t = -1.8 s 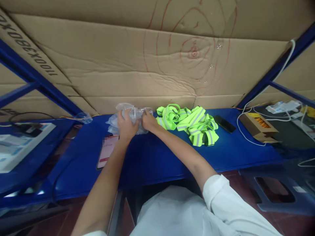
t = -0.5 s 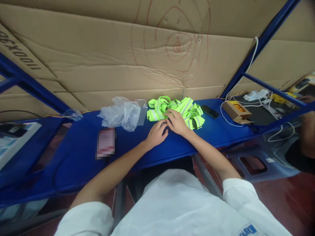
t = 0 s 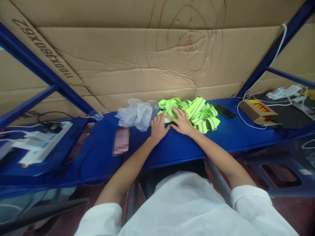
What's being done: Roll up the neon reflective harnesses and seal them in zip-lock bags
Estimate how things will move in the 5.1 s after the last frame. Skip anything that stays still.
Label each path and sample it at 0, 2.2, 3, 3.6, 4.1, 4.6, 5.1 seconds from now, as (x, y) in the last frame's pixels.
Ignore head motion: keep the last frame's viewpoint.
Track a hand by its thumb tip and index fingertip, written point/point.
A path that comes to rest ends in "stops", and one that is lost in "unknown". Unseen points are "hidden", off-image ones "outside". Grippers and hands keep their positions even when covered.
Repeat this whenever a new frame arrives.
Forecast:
neon reflective harness with black buckle: (170, 110) (177, 127) (168, 123) (171, 128) (174, 132) (172, 115) (170, 104)
left hand: (169, 124)/(165, 112) (166, 115)/(171, 117) (160, 119)/(162, 110) (165, 115)/(166, 116) (176, 128)/(170, 114) (163, 101)/(160, 95) (163, 87)/(163, 78)
right hand: (171, 124)/(167, 115) (181, 113)/(182, 111) (178, 113)/(180, 99) (182, 120)/(174, 111) (180, 120)/(180, 115) (183, 99)/(178, 95) (178, 98)/(175, 76)

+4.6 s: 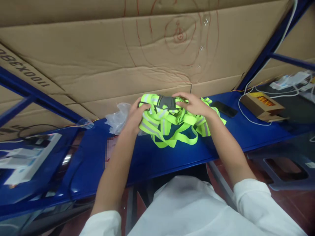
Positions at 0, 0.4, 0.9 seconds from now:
neon reflective harness with black buckle: (166, 118) (162, 106) (167, 113)
left hand: (152, 105)/(150, 98) (151, 90)/(150, 79) (166, 98)/(166, 84)
right hand: (175, 101)/(171, 97) (169, 102)/(163, 75) (174, 98)/(161, 76)

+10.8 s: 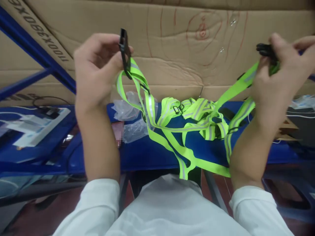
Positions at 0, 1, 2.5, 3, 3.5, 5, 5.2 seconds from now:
neon reflective harness with black buckle: (177, 134) (175, 120) (185, 115) (192, 117) (187, 105) (187, 118) (190, 120)
left hand: (113, 49)/(123, 41) (175, 87)/(172, 75) (191, 170)/(183, 170) (148, 154)/(146, 162) (131, 164)/(132, 170) (196, 104)/(181, 66) (200, 97)/(190, 78)

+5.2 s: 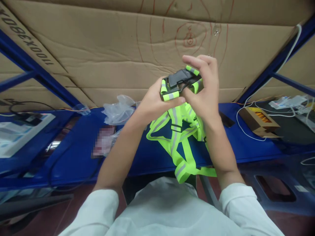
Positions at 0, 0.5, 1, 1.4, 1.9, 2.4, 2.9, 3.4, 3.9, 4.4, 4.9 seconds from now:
neon reflective harness with black buckle: (179, 121) (176, 115) (162, 112) (171, 112) (171, 115) (169, 117) (167, 117) (168, 120) (173, 119) (169, 121) (170, 120)
left hand: (187, 99)/(178, 82) (175, 82)/(171, 81) (156, 75)/(151, 74) (177, 82)/(178, 77) (173, 85)/(173, 82) (162, 78)/(162, 82) (173, 93)/(171, 81) (179, 104)/(178, 94) (185, 108)/(187, 104) (183, 118)/(184, 110) (180, 106)/(181, 103)
right hand: (184, 85)/(184, 53) (179, 103)/(178, 67) (173, 72)/(167, 77) (174, 63)/(171, 75) (169, 68)/(166, 78) (166, 81)/(168, 79) (164, 77)/(164, 83) (167, 77)/(178, 92) (172, 75)/(183, 87) (170, 82)/(175, 86) (167, 96)/(163, 90)

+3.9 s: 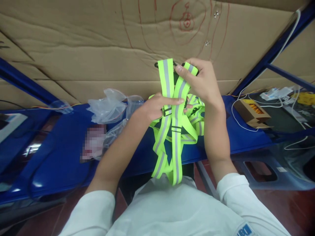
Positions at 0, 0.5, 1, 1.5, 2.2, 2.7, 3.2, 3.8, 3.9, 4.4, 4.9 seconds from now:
neon reflective harness with black buckle: (172, 115) (169, 117) (169, 117) (175, 104) (166, 114) (182, 96) (169, 107) (176, 91) (177, 89) (169, 100) (178, 101)
left hand: (186, 102)/(187, 98) (185, 114)/(185, 105) (181, 101)/(181, 97) (191, 109)/(194, 105) (185, 115)/(186, 110) (192, 119)/(202, 111) (185, 116)/(192, 114) (187, 113)/(192, 102) (186, 111)/(193, 102) (183, 106)/(185, 102) (185, 98)/(184, 100)
right hand: (172, 63)/(184, 78) (170, 72)/(174, 77) (166, 89)/(160, 82) (179, 70)/(180, 62) (161, 100)/(157, 84) (190, 59)/(190, 67) (172, 87)/(170, 91) (178, 64)/(186, 52) (182, 58)/(184, 60) (167, 90)/(162, 76) (168, 91)/(166, 71)

